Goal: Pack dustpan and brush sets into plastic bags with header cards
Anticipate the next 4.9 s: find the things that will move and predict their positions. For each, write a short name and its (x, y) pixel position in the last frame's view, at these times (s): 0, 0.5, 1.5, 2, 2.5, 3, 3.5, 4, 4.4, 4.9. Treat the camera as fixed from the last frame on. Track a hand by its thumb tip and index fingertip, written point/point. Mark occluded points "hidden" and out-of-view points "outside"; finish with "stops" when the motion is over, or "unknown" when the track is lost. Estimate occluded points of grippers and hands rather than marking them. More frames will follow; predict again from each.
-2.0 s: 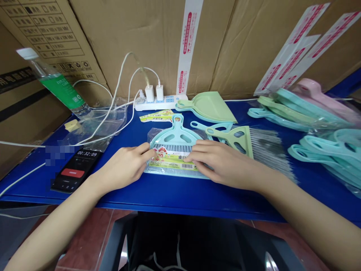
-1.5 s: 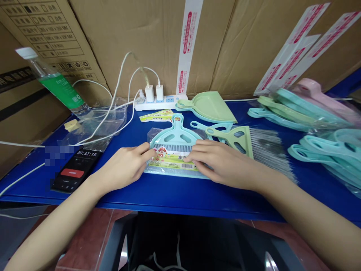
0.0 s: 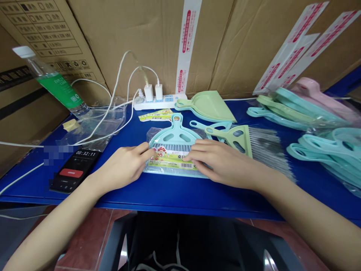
left hand: (141, 157)/(153, 158) (143, 157)/(152, 158) (145, 157)/(160, 157) stops

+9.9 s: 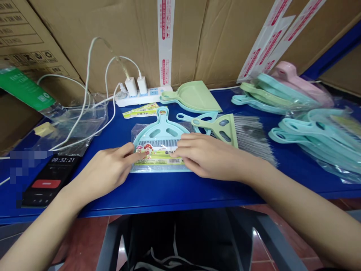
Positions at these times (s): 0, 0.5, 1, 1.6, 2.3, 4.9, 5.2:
bagged light blue dustpan and brush set: (160, 144) (161, 144) (164, 145) (164, 143) (169, 142) (325, 132) (312, 131)
left hand: (129, 159)/(146, 156) (127, 159)/(143, 158) (123, 156)/(137, 160) (129, 157)/(130, 161) (135, 163)/(135, 170) (142, 163)/(143, 164) (140, 164)/(144, 164)
right hand: (180, 156)/(176, 163) (186, 152)/(177, 162) (198, 148)/(189, 160) (179, 147)/(176, 123) (181, 151)/(170, 133) (322, 153)/(312, 112) (313, 152)/(305, 112)

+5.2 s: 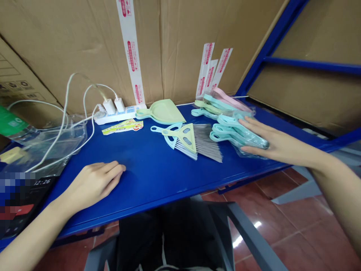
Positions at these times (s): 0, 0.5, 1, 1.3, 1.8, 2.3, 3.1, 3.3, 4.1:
green dustpan: (164, 111) (164, 111) (164, 111) (164, 111) (166, 110) (166, 107) (136, 151) (143, 165) (148, 161)
green brush with grey bristles: (192, 139) (192, 139) (192, 139) (192, 139) (190, 137) (190, 137) (174, 129) (154, 140) (149, 153)
left hand: (119, 174)/(124, 174) (122, 174)/(126, 176) (150, 156)/(162, 151) (158, 133)/(165, 128) (160, 120)/(159, 124) (158, 119)/(155, 124) (119, 171)/(126, 173) (125, 177)/(134, 179) (111, 151)/(115, 155)
right hand: (237, 146)/(232, 121) (240, 148)/(232, 120) (235, 156)/(233, 114) (192, 142)/(186, 120) (186, 147)/(178, 139) (189, 147)/(179, 138) (161, 143)/(143, 134) (145, 154)/(128, 147) (133, 173)/(119, 165)

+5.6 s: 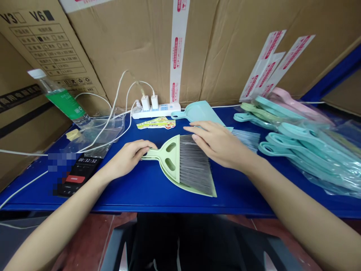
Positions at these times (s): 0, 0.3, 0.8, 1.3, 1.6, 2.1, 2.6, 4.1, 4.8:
green dustpan: (183, 166) (185, 167) (185, 167) (185, 167) (185, 168) (185, 168) (185, 168) (184, 169) (174, 168)
green brush with grey bristles: (180, 160) (182, 161) (182, 161) (181, 161) (182, 161) (182, 161) (182, 162) (180, 163) (171, 163)
left hand: (150, 148)/(157, 151) (151, 149)/(157, 152) (157, 150)/(162, 155) (157, 151)/(163, 155) (156, 151)/(163, 154) (154, 151)/(162, 153) (156, 151)/(163, 154) (153, 153)/(159, 155) (142, 154)/(145, 161)
right hand: (194, 135)/(183, 130) (183, 148)/(172, 134) (168, 178)/(156, 151) (169, 175)/(157, 152) (169, 175)/(156, 152) (169, 175)/(156, 153) (169, 175)/(157, 153) (169, 172)/(163, 146) (172, 126)/(173, 131)

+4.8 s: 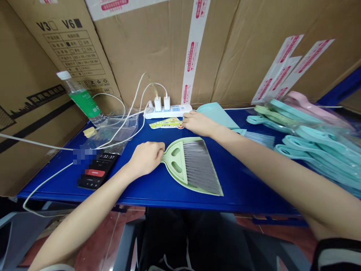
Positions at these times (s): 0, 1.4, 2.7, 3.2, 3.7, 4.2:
green dustpan: (189, 166) (191, 167) (191, 166) (191, 166) (185, 152) (195, 139)
green brush with grey bristles: (186, 161) (187, 162) (187, 162) (187, 162) (181, 150) (191, 136)
yellow printed header card: (170, 123) (201, 164) (200, 163) (202, 163) (196, 149) (207, 134)
left hand: (158, 151)/(160, 159) (161, 151)/(161, 157) (161, 150)/(161, 157) (168, 147)/(161, 157) (159, 139)/(156, 150) (130, 143)/(133, 143)
right hand: (185, 125)/(185, 130) (200, 182)/(189, 148) (204, 181)/(191, 144) (202, 153)/(196, 129) (191, 145)/(191, 124) (202, 133)/(203, 115)

